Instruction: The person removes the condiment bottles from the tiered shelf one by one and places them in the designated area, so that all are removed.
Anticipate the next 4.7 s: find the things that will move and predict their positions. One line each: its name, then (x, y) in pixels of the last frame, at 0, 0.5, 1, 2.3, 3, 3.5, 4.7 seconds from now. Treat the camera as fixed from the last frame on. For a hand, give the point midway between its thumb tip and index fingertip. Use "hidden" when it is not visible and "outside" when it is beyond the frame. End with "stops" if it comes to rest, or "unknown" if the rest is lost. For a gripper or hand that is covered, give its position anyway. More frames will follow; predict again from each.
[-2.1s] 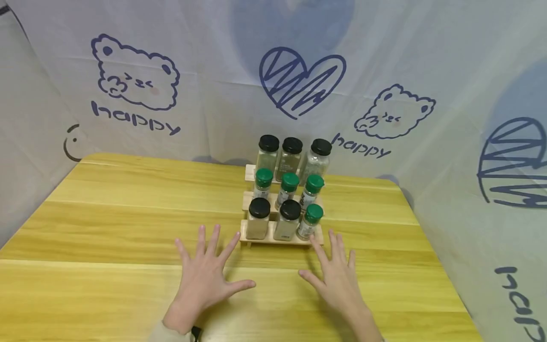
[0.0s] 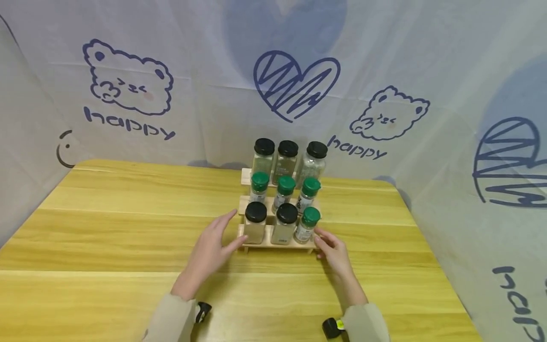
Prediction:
black-capped jar of tan spice: (255, 223) (255, 223) (255, 223) (252, 226) (236, 221) (226, 217) (229, 205)
left hand: (242, 220) (252, 214) (258, 211) (254, 214) (238, 209) (227, 205) (230, 195)

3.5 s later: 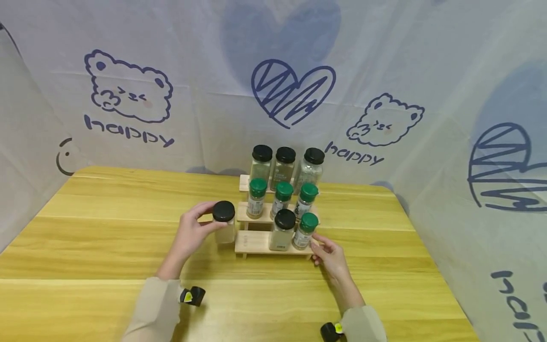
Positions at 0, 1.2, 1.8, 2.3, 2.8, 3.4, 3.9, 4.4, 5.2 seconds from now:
black-capped jar of tan spice: (225, 222) (227, 211) (229, 207) stops
left hand: (226, 211) (229, 200) (230, 196) (231, 193) (230, 192) (228, 192) (223, 195) (223, 198) (246, 209)

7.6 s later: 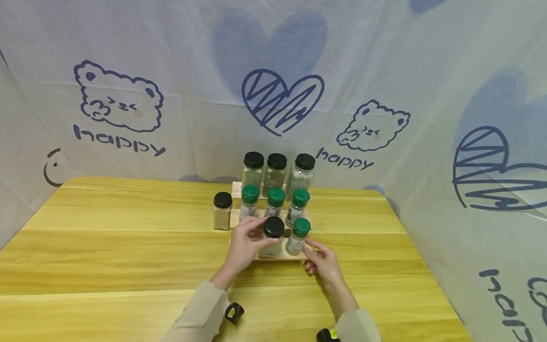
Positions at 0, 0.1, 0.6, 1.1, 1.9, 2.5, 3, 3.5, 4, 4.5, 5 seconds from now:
black-capped jar of grey-beige spice: (272, 237) (271, 237) (262, 237) (254, 239) (233, 237) (218, 232) (208, 227) (205, 221) (203, 219) (203, 213) (203, 211)
left hand: (273, 226) (271, 225) (263, 226) (254, 227) (233, 225) (217, 222) (209, 216) (206, 211) (204, 207) (203, 202) (204, 201)

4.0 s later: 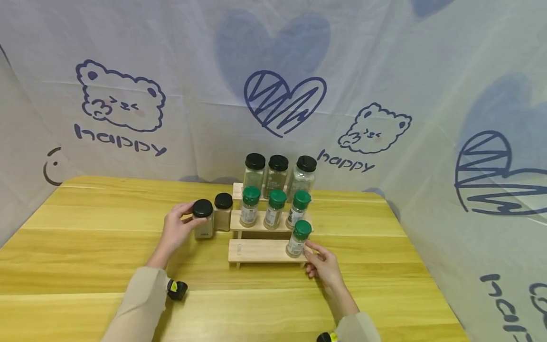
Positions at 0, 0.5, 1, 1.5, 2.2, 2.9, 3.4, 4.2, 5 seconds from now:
left hand: (204, 208) (203, 203) (204, 201) (205, 201) (202, 202) (197, 204) (205, 207) (234, 221) (264, 229)

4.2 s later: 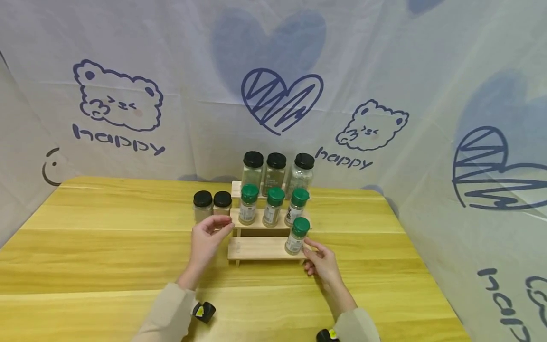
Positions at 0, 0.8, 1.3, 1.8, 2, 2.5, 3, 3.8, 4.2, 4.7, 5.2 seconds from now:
green-capped spice bottle: (297, 236) (297, 236) (297, 236) (297, 236) (298, 236) (299, 237) (300, 237) (289, 237) (279, 237) (269, 237) (257, 235)
left hand: (233, 219) (263, 227) (280, 226) (293, 222) (296, 222) (302, 221) (303, 221) (293, 221) (282, 221) (272, 222) (259, 218)

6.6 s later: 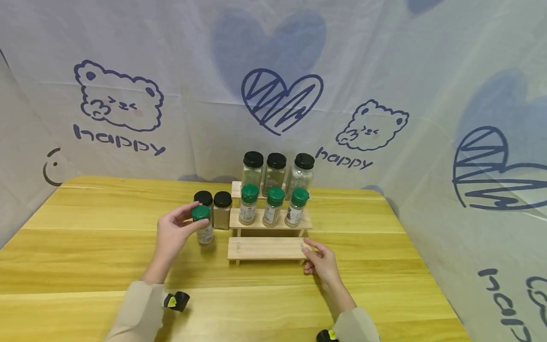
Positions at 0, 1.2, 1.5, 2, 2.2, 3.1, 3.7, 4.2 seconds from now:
green-capped spice bottle: (203, 225) (183, 215) (183, 213) stops
left hand: (205, 208) (185, 200) (185, 199) (188, 197) (189, 197) (185, 201) (185, 204) (194, 206)

